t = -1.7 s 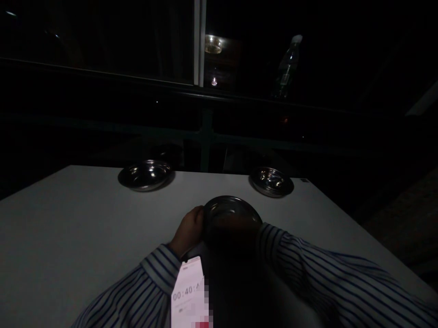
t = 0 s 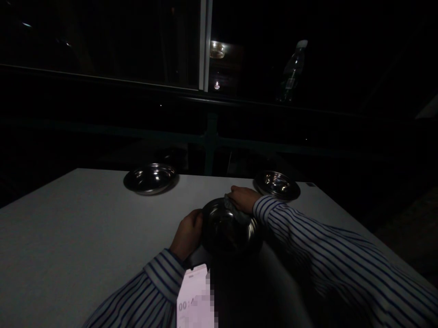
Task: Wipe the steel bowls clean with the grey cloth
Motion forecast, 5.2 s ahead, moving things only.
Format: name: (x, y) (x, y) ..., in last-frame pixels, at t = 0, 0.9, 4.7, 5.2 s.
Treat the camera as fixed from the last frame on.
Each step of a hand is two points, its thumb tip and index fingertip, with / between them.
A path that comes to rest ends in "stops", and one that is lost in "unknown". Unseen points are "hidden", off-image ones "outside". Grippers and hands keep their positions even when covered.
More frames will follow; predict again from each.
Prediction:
grey cloth: (236, 209) (252, 215) (222, 199) (287, 228)
right hand: (227, 200)/(228, 202) (242, 205)/(241, 208) (238, 186)/(230, 184) (300, 213)/(291, 207)

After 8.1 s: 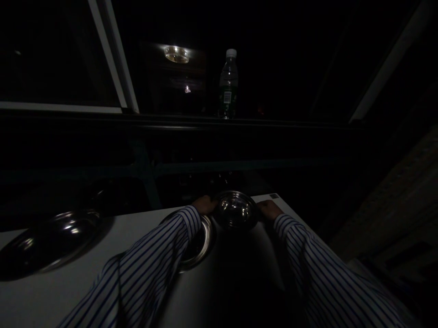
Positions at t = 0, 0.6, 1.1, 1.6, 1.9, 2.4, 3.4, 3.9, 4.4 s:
steel bowl: (194, 242) (194, 242) (194, 242) (194, 242) (192, 257) hidden hidden hidden hidden
steel bowl: (234, 210) (233, 197) (193, 214) (184, 234) (184, 236) (183, 239) (228, 216) (238, 212) (240, 217)
right hand: (251, 205)/(252, 212) (256, 192)/(257, 197) (219, 205)/(223, 215) (207, 223)/(212, 231) (206, 226)/(211, 232) (206, 227)/(211, 232) (245, 209)/(247, 216) (255, 207)/(257, 211) (275, 313)/(263, 292)

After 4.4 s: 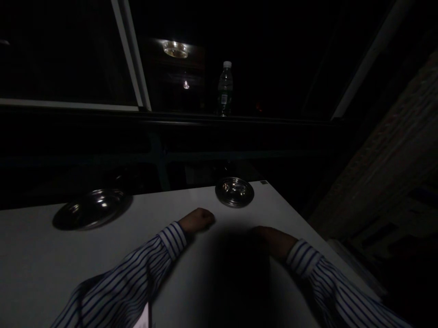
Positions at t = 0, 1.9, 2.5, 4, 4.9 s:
steel bowl: (90, 209) (90, 209) (90, 209) (66, 219) (84, 216)
left hand: (217, 220)/(216, 225) (89, 302)/(106, 291) (57, 240)/(61, 239) (43, 243)/(55, 241) (31, 246)/(51, 243)
right hand: (254, 245)/(248, 237) (167, 287)/(162, 278) (94, 236)/(102, 237) (54, 235)/(67, 230) (88, 238)/(90, 238)

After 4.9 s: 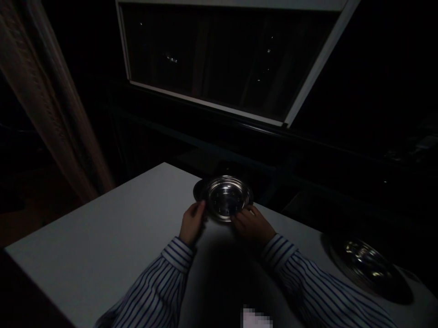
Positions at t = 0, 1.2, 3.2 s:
grey cloth: hidden (356, 323) (316, 243)
steel bowl: (228, 199) (281, 248) (300, 263)
left hand: (204, 205)/(204, 206) (267, 246)/(259, 242) (298, 222)/(279, 203)
right hand: (234, 221)/(230, 220) (369, 318)/(349, 300) (335, 227)/(321, 218)

